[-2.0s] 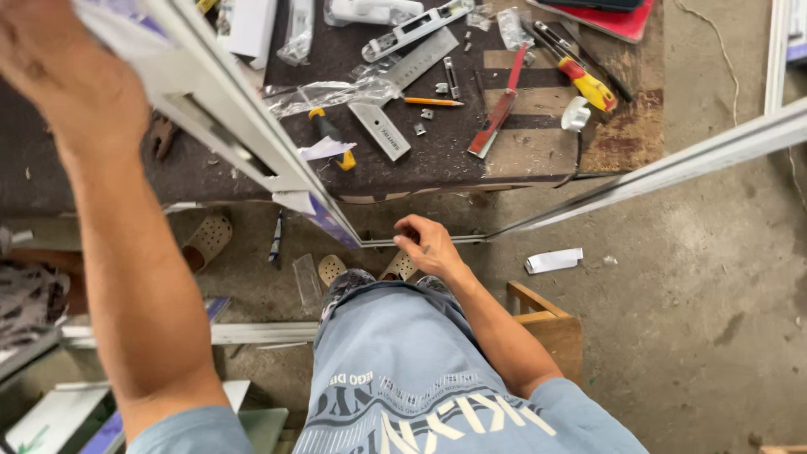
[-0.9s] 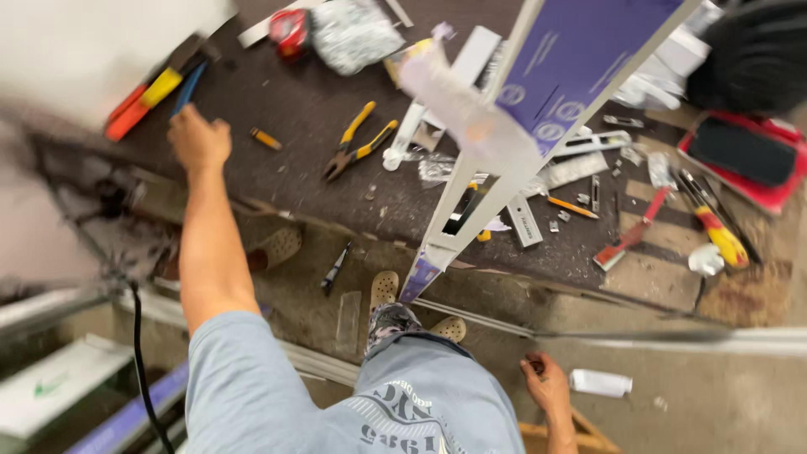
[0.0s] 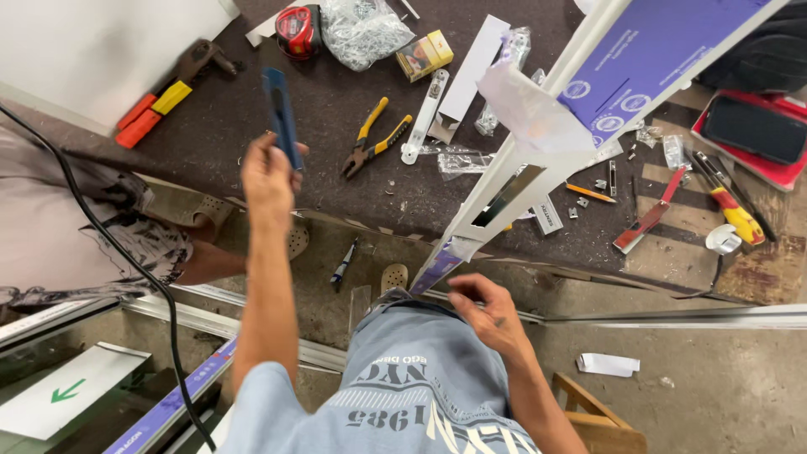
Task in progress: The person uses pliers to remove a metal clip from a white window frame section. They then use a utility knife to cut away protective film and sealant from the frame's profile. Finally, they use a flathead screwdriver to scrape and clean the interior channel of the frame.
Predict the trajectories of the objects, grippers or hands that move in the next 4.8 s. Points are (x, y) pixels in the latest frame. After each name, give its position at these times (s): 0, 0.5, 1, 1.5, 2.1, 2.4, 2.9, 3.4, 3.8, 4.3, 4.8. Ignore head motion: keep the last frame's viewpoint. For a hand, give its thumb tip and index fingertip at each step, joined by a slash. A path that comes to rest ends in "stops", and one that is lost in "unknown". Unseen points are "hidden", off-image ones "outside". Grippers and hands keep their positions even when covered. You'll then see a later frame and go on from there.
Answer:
blue utility knife: (281, 116) (550, 227) (620, 170) (562, 184) (547, 174) (532, 160) (509, 216) (508, 237) (440, 255) (310, 138) (258, 119)
strip of purple and white protective film: (532, 111) (532, 111) (536, 217) (501, 198) (497, 185) (487, 176) (469, 176) (461, 273) (209, 45) (187, 67) (187, 67)
left hand: (279, 152)/(285, 141) (447, 254)/(441, 238) (518, 249)/(539, 239) (502, 217)/(496, 221) (492, 218)/(486, 220) (484, 222)/(480, 220) (467, 230)/(461, 223) (448, 263)/(443, 257) (371, 209)/(339, 181) (322, 158)/(310, 147) (383, 187)/(386, 199)
right hand: (453, 296)/(451, 281) (554, 247)/(547, 222) (640, 191)/(648, 188) (579, 199)/(590, 196) (569, 200)/(577, 194) (564, 202)/(574, 195) (534, 226)/(545, 220) (531, 255)/(538, 244) (457, 283)/(453, 258) (426, 337)/(428, 304) (489, 290)/(492, 289)

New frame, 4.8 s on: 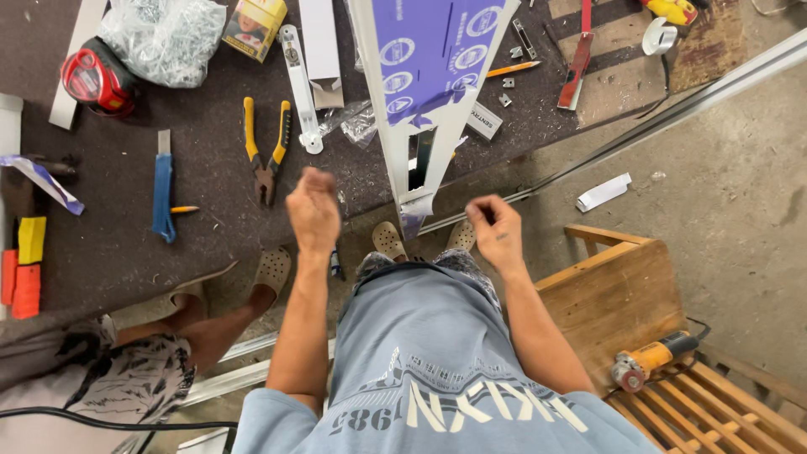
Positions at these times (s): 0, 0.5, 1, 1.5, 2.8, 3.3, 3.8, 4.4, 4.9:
white window frame with purple film: (420, 158) (420, 158) (420, 158) (432, 148) hidden hidden (280, 77) (357, 139) (317, 161)
flat red metal tool: (579, 57) (592, 68) (580, 40) (540, 74) stops
thin dark metal file: outside outside outside outside (376, 165) (293, 137) (322, 121) (375, 181) (365, 186)
left hand: (318, 171)/(328, 179) (354, 194)/(355, 173) (400, 178)/(383, 145) (434, 166)/(422, 167) unknown
right hand: (469, 209)/(471, 207) (556, 114)/(564, 111) (570, 89)/(589, 69) (663, 10)/outside (397, 218)/(398, 178) (379, 212)/(371, 169) (376, 193)/(373, 157) (397, 233)/(389, 192) (396, 230)/(388, 195)

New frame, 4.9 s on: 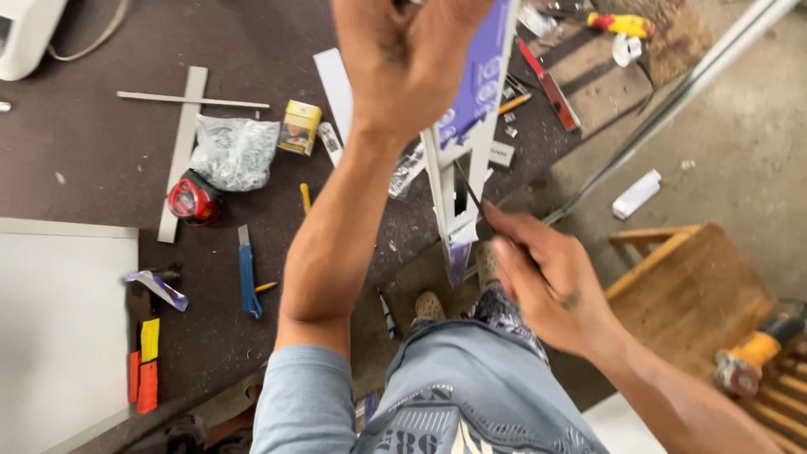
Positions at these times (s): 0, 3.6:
white window frame with purple film: (460, 183) (501, 154)
thin dark metal file: (479, 204) (514, 164)
left hand: outside outside/(387, 9)
right hand: (500, 246)/(481, 218) (482, 225)/(482, 198)

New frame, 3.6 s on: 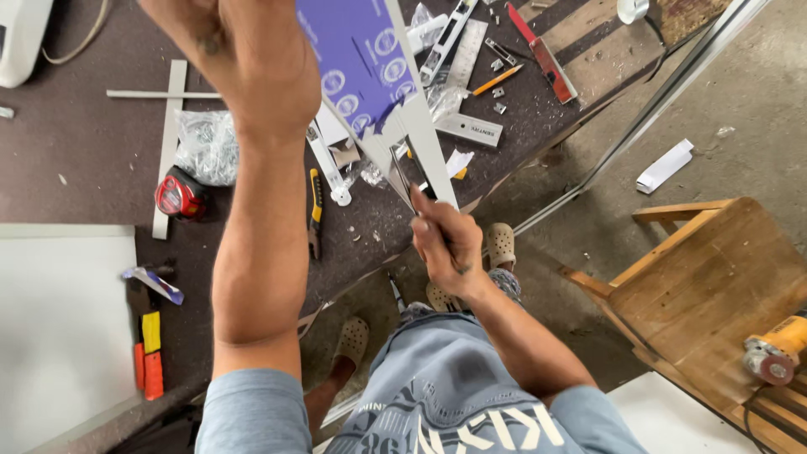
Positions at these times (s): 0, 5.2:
thin dark metal file: (407, 187) (423, 237)
right hand: (428, 233)/(423, 206) (433, 262)/(425, 248)

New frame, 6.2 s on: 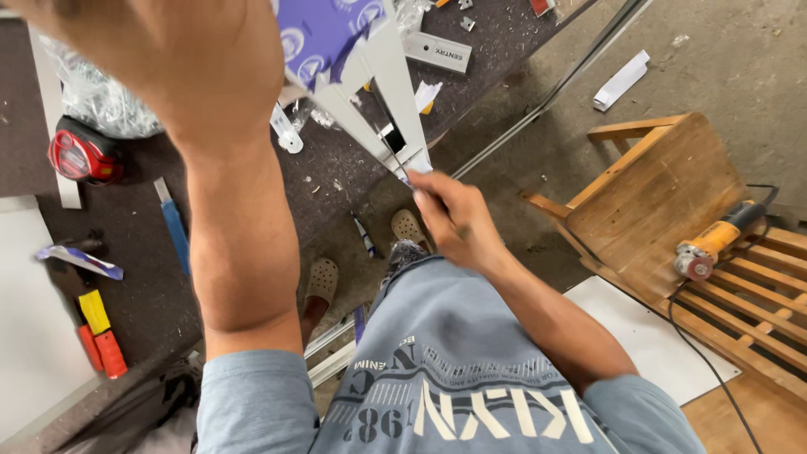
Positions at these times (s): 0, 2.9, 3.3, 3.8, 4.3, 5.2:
white window frame with purple film: (381, 117) hidden (394, 118) (389, 118) (384, 112) (352, 120)
thin dark metal file: (400, 161) (393, 135) (406, 175) (388, 149) (381, 134) (365, 153)
right hand: (423, 201)/(412, 183) (410, 171)/(399, 156) (424, 196)/(412, 180) (409, 177)/(397, 157) (406, 179)/(399, 163) (398, 204)/(388, 188)

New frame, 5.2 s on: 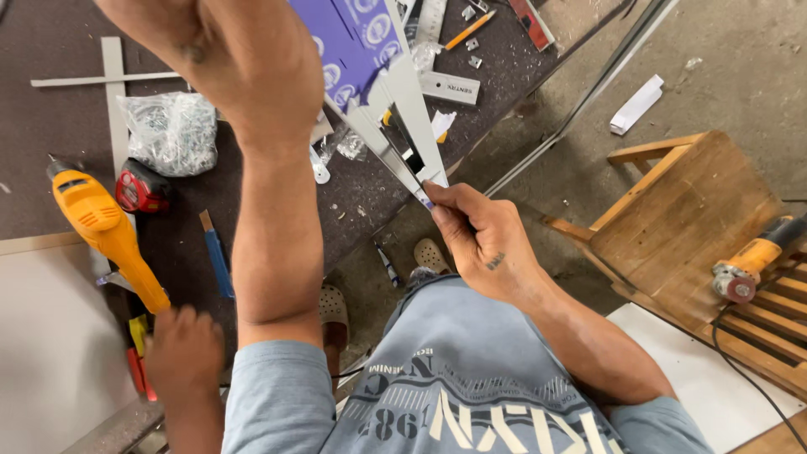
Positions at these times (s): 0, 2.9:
white window frame with purple film: (402, 139) (416, 123)
thin dark metal file: (410, 170) (407, 136)
right hand: (440, 214)/(431, 200) (432, 182)/(429, 165)

